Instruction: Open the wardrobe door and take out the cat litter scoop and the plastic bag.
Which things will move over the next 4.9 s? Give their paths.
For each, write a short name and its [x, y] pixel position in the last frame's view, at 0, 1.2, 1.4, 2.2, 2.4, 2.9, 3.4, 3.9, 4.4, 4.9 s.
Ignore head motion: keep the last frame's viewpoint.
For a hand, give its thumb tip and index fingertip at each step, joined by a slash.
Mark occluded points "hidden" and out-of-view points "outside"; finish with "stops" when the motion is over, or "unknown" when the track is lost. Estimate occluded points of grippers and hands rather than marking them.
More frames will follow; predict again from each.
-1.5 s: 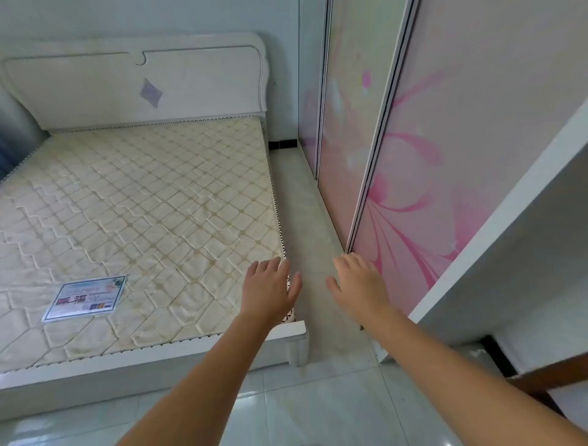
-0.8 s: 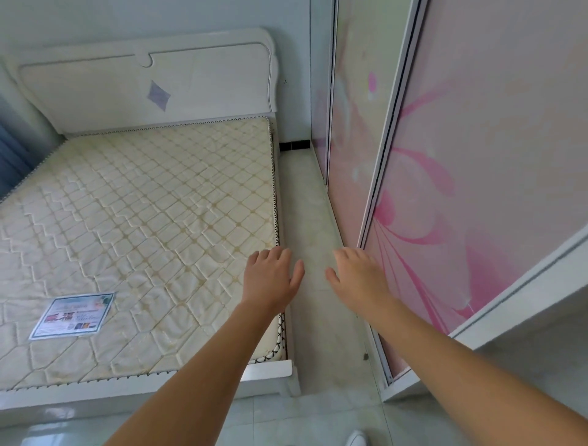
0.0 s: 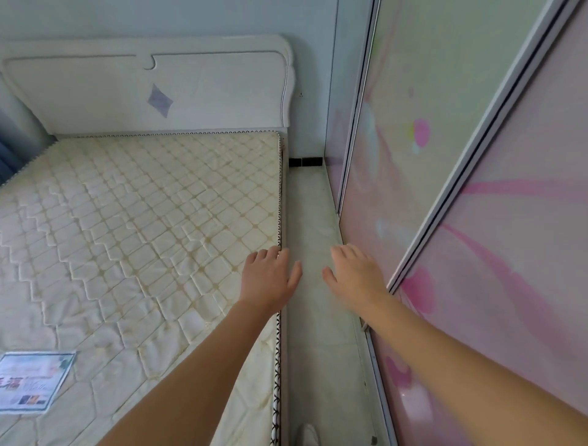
floral sliding wardrobe door: [418, 138] [418, 138] [418, 138] [418, 138] [418, 138] [418, 138] [418, 138] [455, 151] [456, 156] [462, 160]
left hand: [295, 262]/[283, 263] [290, 138]/[281, 142] [290, 126]/[282, 131] [303, 88]/[297, 94] [307, 90]/[302, 96] [330, 86]/[331, 91] [343, 94]/[352, 89] [345, 93]/[356, 89] [345, 94]/[356, 89] [362, 107]/[376, 102]
right hand: [326, 268]/[337, 260] [305, 146]/[313, 146] [303, 131]/[311, 132] [316, 91]/[321, 94] [320, 90]/[325, 93] [340, 92]/[349, 94] [343, 96]/[354, 96] [352, 100]/[359, 102] [354, 101]/[360, 102] [358, 103]/[364, 103]

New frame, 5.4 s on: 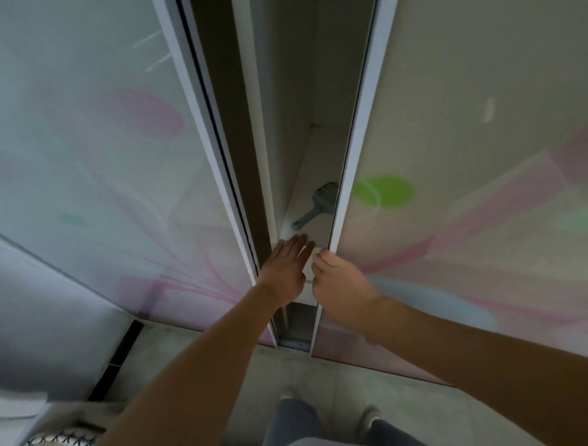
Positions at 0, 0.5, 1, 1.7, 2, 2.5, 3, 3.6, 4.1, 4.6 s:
floral sliding wardrobe door: [464, 202] [510, 216] outside outside outside outside outside outside outside outside
left hand: [304, 270]/[312, 238] [315, 268]/[327, 249] [369, 261]/[383, 247] [413, 270]/[429, 262] [478, 273]/[492, 264] [517, 280]/[520, 270] [519, 279]/[521, 269] [507, 280]/[527, 269] [491, 273]/[490, 261] [421, 220]/[408, 221]
right hand: [329, 285]/[324, 267] [355, 296]/[364, 294] [392, 279]/[411, 284] [478, 286]/[528, 306] [567, 299]/outside outside outside outside [558, 287]/[587, 289] [446, 232]/[460, 224]

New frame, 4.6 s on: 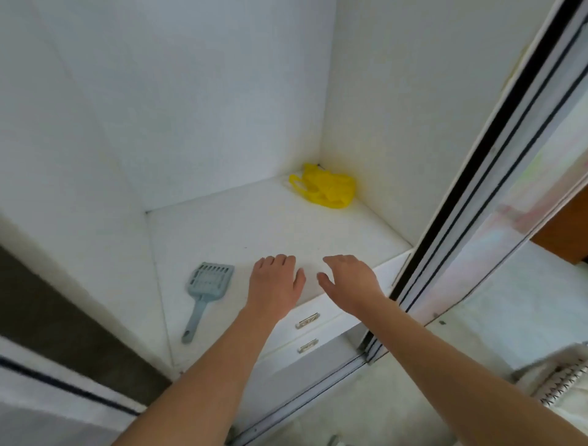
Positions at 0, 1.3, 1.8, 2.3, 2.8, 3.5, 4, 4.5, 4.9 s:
gray-blue cat litter scoop: [207, 291] [207, 291] [210, 287] [212, 286] [214, 286] [209, 292] [210, 291] [232, 258] [262, 235]
left hand: [298, 270]/[288, 271] [221, 299]/[207, 301] [202, 311]/[198, 305] [203, 306]/[197, 311] [204, 311]/[204, 310] [218, 310]/[214, 320] [223, 307]/[221, 308] [237, 277]/[236, 277] [263, 253]/[261, 254]
right hand: [320, 269]/[325, 255] [261, 280]/[255, 267] [253, 291]/[245, 274] [260, 297]/[249, 281] [262, 300]/[249, 282] [261, 297]/[249, 280] [249, 284]/[247, 269] [253, 243]/[247, 244] [283, 224]/[278, 222]

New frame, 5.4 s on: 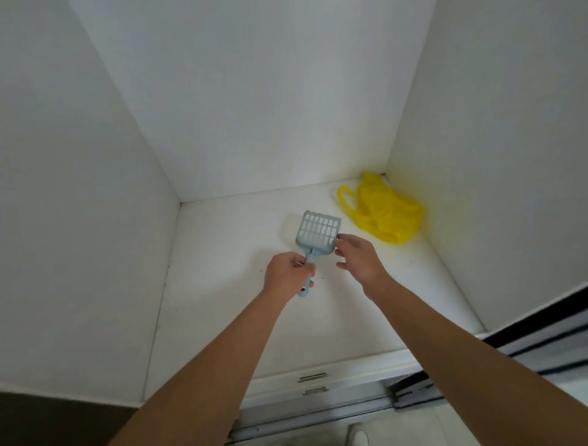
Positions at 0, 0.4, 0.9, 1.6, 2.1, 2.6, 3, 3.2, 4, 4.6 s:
gray-blue cat litter scoop: [316, 242] [333, 223] [320, 218] [314, 235] [301, 240] [274, 249] [241, 268] [238, 261] [329, 279] [464, 363]
yellow plastic bag: [384, 211] [384, 211] [377, 208] [354, 214] [345, 229] [316, 231] [294, 244] [300, 242] [383, 300] [509, 384]
left hand: [313, 267]/[312, 269] [332, 247]/[331, 247] [324, 237]/[322, 239] [318, 255]/[318, 257] [307, 261]/[307, 263] [281, 272]/[279, 274] [249, 288]/[258, 290] [248, 285]/[251, 284] [311, 315]/[309, 314] [412, 359]/[402, 361]
right hand: [338, 240]/[333, 236] [351, 220]/[349, 211] [365, 204]/[390, 188] [350, 232]/[373, 205] [356, 232]/[361, 230] [326, 235]/[329, 231] [308, 254]/[312, 249] [311, 256]/[318, 251] [384, 324]/[397, 329] [536, 430]/[551, 441]

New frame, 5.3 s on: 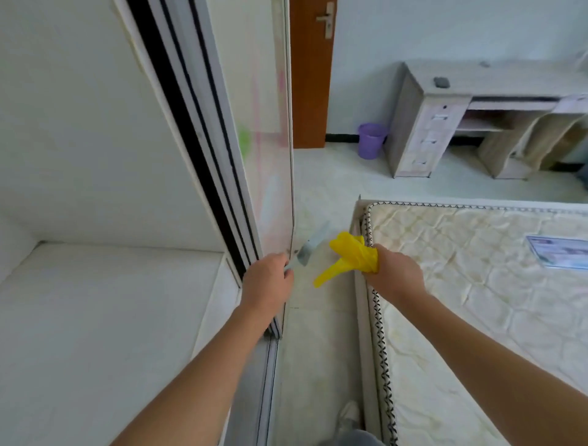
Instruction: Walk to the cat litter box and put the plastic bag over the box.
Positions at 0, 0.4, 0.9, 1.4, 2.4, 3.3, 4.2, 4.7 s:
gray-blue cat litter scoop: [309, 248] [336, 227] [344, 181] [354, 141] [351, 93] [353, 57] [414, 55] [461, 48]
yellow plastic bag: [354, 255] [375, 233] [373, 189] [374, 153] [368, 109] [362, 79] [415, 69] [462, 69]
left hand: [287, 267]/[281, 273] [316, 242]/[314, 247] [325, 193]/[323, 196] [342, 154]/[339, 157] [342, 100]/[339, 101] [344, 63]/[342, 64] [402, 59]/[399, 59] [449, 52]/[446, 52]
right hand: [364, 266]/[371, 260] [385, 244]/[392, 241] [382, 197]/[390, 194] [382, 163]/[390, 158] [374, 111]/[379, 109] [364, 80]/[367, 74] [419, 70]/[423, 69] [466, 70]/[471, 69]

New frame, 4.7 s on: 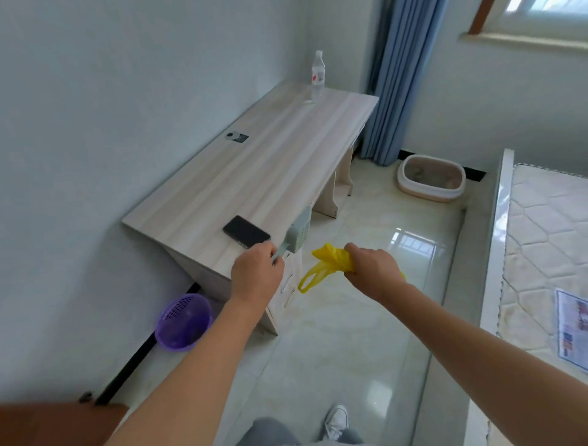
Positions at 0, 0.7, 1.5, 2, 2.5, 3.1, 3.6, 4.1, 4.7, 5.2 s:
gray-blue cat litter scoop: [295, 235] [354, 153] [413, 113] [436, 88] [448, 83] [444, 96] [437, 112] [426, 148] [422, 157] [418, 159]
yellow plastic bag: [331, 262] [383, 180] [437, 136] [455, 109] [466, 103] [460, 120] [455, 134] [437, 165] [434, 169] [429, 171]
left hand: [275, 255]/[272, 262] [336, 163]/[332, 166] [396, 122]/[393, 123] [420, 94]/[417, 96] [434, 88]/[431, 89] [433, 100]/[431, 101] [426, 117]/[425, 118] [415, 151]/[414, 152] [412, 161]/[411, 162] [410, 163]/[409, 164]
right hand: [348, 267]/[350, 255] [395, 186]/[399, 180] [447, 143]/[452, 138] [463, 113]/[468, 110] [473, 106]/[479, 104] [463, 124]/[470, 123] [457, 137]/[462, 137] [439, 169]/[443, 168] [435, 172]/[439, 172] [430, 174]/[433, 174]

